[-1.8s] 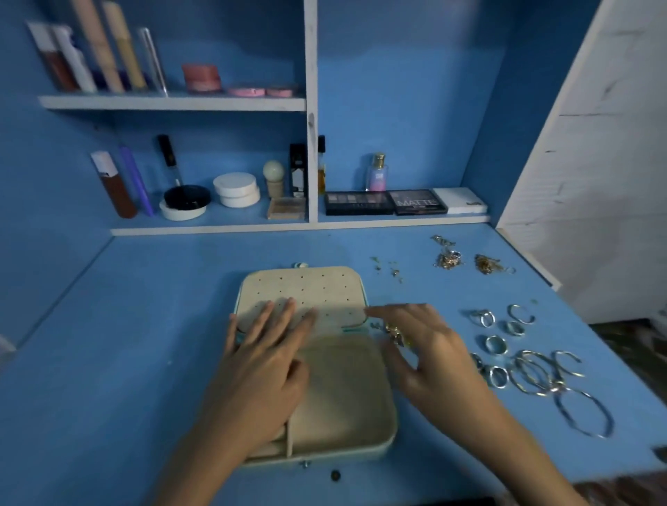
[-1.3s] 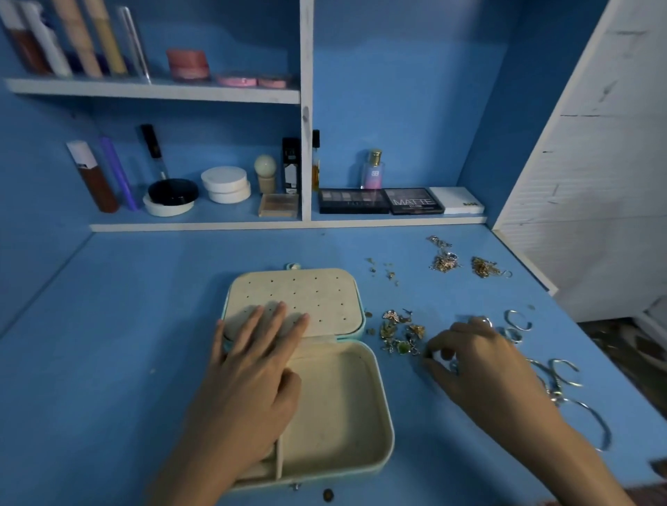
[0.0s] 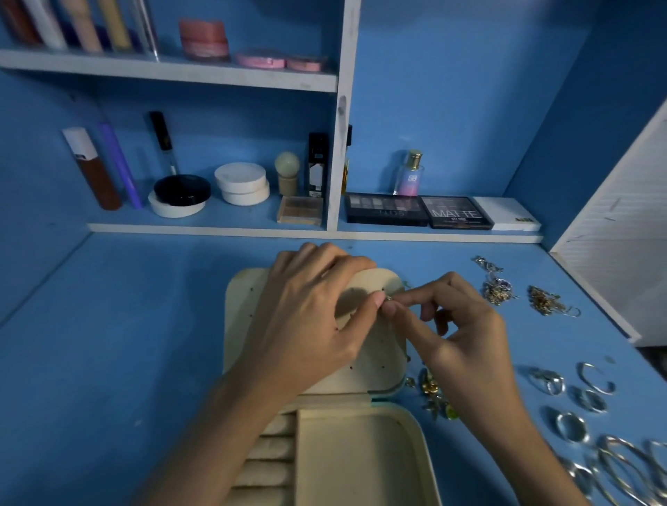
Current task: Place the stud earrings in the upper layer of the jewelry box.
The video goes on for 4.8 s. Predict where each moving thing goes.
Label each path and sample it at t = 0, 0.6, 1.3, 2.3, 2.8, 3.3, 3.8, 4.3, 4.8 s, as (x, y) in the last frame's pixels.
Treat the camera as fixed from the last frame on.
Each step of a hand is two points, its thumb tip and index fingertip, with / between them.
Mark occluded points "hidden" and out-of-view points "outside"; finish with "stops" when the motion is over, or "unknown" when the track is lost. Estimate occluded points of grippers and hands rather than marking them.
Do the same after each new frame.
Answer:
right hand: (382, 308)/(385, 304) (398, 294)/(397, 291) (388, 299)/(389, 283) (458, 323)/(450, 315) (441, 313)/(448, 311) (447, 318)/(446, 316) (456, 323)/(449, 322) (447, 316)/(447, 315) (441, 320)/(438, 316)

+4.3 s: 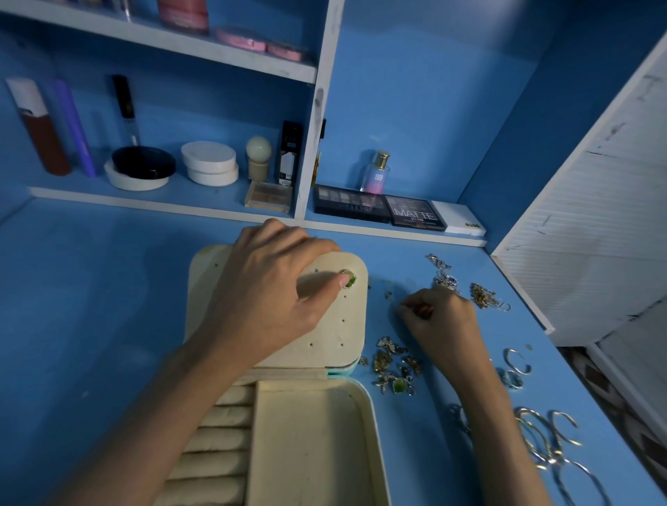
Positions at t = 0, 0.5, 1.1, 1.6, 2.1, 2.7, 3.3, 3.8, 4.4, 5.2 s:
beige perforated earring panel: (276, 307) (277, 307) (279, 308) (276, 371) (274, 392) stops
green gem stud earring: (347, 279) (347, 279) (350, 281) (374, 380) hidden hidden hidden hidden hidden hidden
left hand: (351, 271)/(338, 253) (351, 272)/(336, 252) (351, 273)/(338, 252) (377, 373)/(351, 367) (370, 383)/(350, 387) (370, 385)/(347, 387) (368, 384)/(346, 386) (370, 382)/(346, 385) (372, 382)/(350, 383) (375, 383)/(350, 383)
right hand: (400, 304)/(401, 304) (395, 308)/(392, 304) (392, 299)/(388, 299) (374, 344)/(371, 344) (384, 378)/(361, 369) (375, 383)/(364, 384) (375, 385)/(362, 388) (387, 382)/(375, 385) (407, 381)/(379, 377) (389, 370)/(384, 376)

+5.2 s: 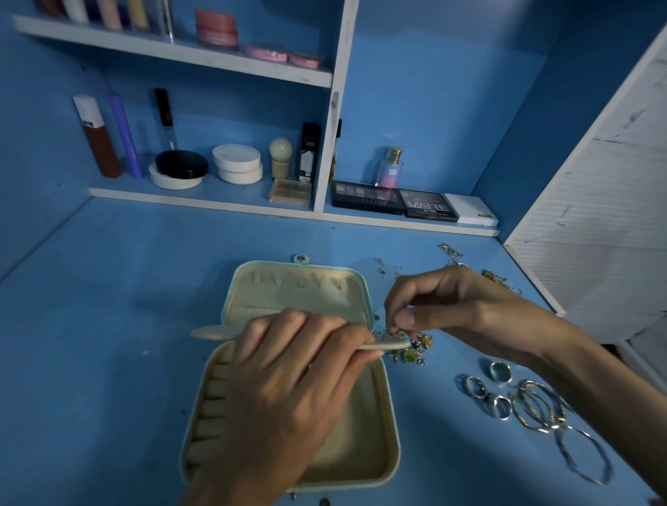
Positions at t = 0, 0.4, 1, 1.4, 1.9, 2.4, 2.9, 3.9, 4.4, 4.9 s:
beige perforated earring panel: (300, 338) (300, 339) (301, 340) (301, 340) (301, 343) (302, 342) (301, 331) (299, 298) stops
left hand: (383, 334)/(362, 334) (382, 333)/(362, 334) (378, 329)/(362, 336) (378, 329)/(362, 333) (379, 333)/(365, 338) (376, 333)/(361, 338) (383, 326)/(364, 323) (331, 270)/(347, 240) (332, 267)/(344, 238) (331, 268)/(345, 234)
right hand: (397, 330)/(392, 333) (386, 330)/(380, 335) (382, 333)/(377, 337) (387, 331)/(375, 336) (385, 341)/(379, 350) (387, 342)/(382, 353) (406, 324)/(389, 310) (414, 356)/(410, 342) (414, 357)/(415, 351) (417, 348)/(420, 347)

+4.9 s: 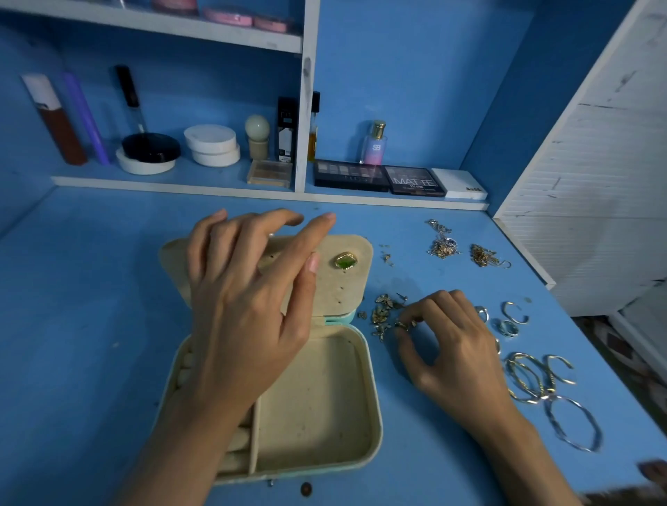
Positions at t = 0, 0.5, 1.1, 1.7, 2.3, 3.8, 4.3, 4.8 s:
green gem stud earring: (402, 324) (400, 315) (305, 260) (303, 253) (314, 251) stops
left hand: (303, 244)/(316, 207) (299, 239)/(294, 215) (279, 250)/(290, 213) (281, 253)/(291, 214) (294, 246)/(292, 221) (295, 244)/(285, 221) stops
right hand: (402, 325)/(406, 324) (405, 318)/(401, 309) (325, 265)/(308, 247) (316, 253)/(315, 211) (333, 250)/(333, 245) (409, 266)/(398, 261) (408, 267)/(397, 262) (405, 271)/(399, 273)

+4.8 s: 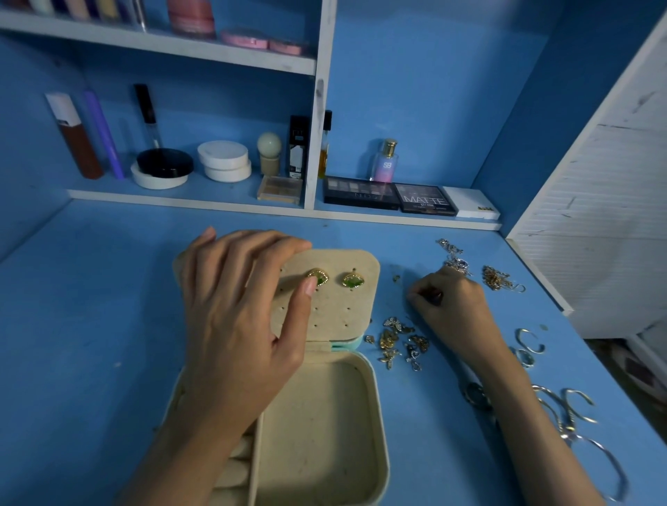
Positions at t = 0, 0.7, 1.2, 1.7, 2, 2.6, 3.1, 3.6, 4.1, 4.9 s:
beige perforated earring panel: (277, 294) (278, 295) (284, 303) (279, 351) (278, 354) (276, 355) (274, 371) (279, 369) (281, 370) (283, 375)
green gem stud earring: (317, 276) (317, 277) (325, 286) (327, 355) (325, 357) (327, 357) hidden hidden hidden hidden
left hand: (303, 268)/(293, 242) (302, 269)/(293, 241) (309, 278)/(302, 248) (314, 340)/(306, 335) (312, 342)/(301, 337) (309, 342)/(301, 340) (308, 349)/(299, 350) (304, 343)/(297, 350) (306, 346)/(302, 353) (303, 347)/(299, 358)
right hand: (415, 293)/(409, 294) (411, 295)/(408, 293) (405, 277)/(401, 283) (409, 303)/(408, 305) (411, 309)/(407, 308) (408, 308)/(406, 308) (322, 353)/(315, 355) (331, 352)/(321, 355) (328, 362)/(321, 366) (331, 366)/(324, 379)

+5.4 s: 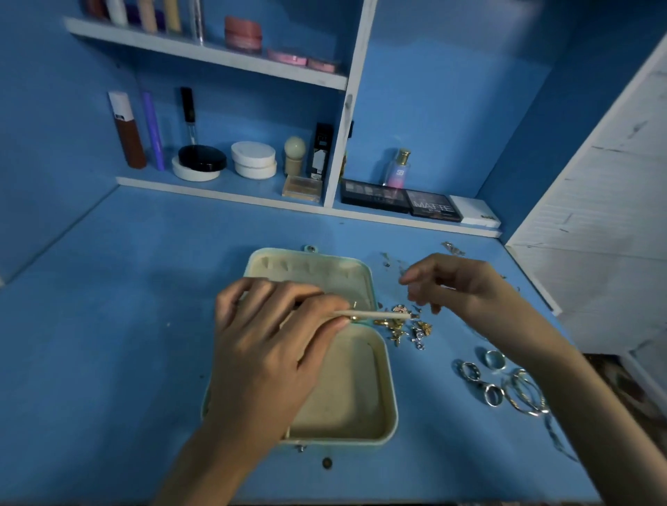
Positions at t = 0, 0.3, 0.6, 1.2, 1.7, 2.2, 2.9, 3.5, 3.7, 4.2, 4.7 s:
beige perforated earring panel: (317, 311) (316, 301) (315, 287) (313, 281) (312, 282) (310, 282) (310, 282) (310, 282) (309, 280) (311, 280) (305, 278)
green gem stud earring: hidden (353, 304) (353, 283) (348, 271) (348, 271) (348, 271) (348, 271) (348, 271) (348, 271) (348, 271) hidden
silver star stud earring: hidden hidden hidden hidden hidden hidden (411, 318) (410, 311) (408, 315) (327, 294) (309, 270)
left hand: (344, 303)/(338, 301) (343, 293)/(334, 285) (343, 275)/(338, 254) (340, 262)/(319, 223) (338, 261)/(320, 230) (338, 261)/(318, 230) (338, 263)/(318, 230) (336, 261)/(318, 228) (327, 258)/(322, 217) (305, 254)/(303, 232) (293, 262)/(303, 237)
right hand: (410, 290)/(401, 288) (435, 321)/(427, 318) (427, 331)/(421, 320) (439, 313)/(438, 309) (427, 313)/(423, 310) (427, 326)/(419, 318) (418, 325)/(414, 326) (410, 325)/(406, 301) (409, 326)/(407, 313) (342, 290)/(332, 284) (320, 278)/(326, 244)

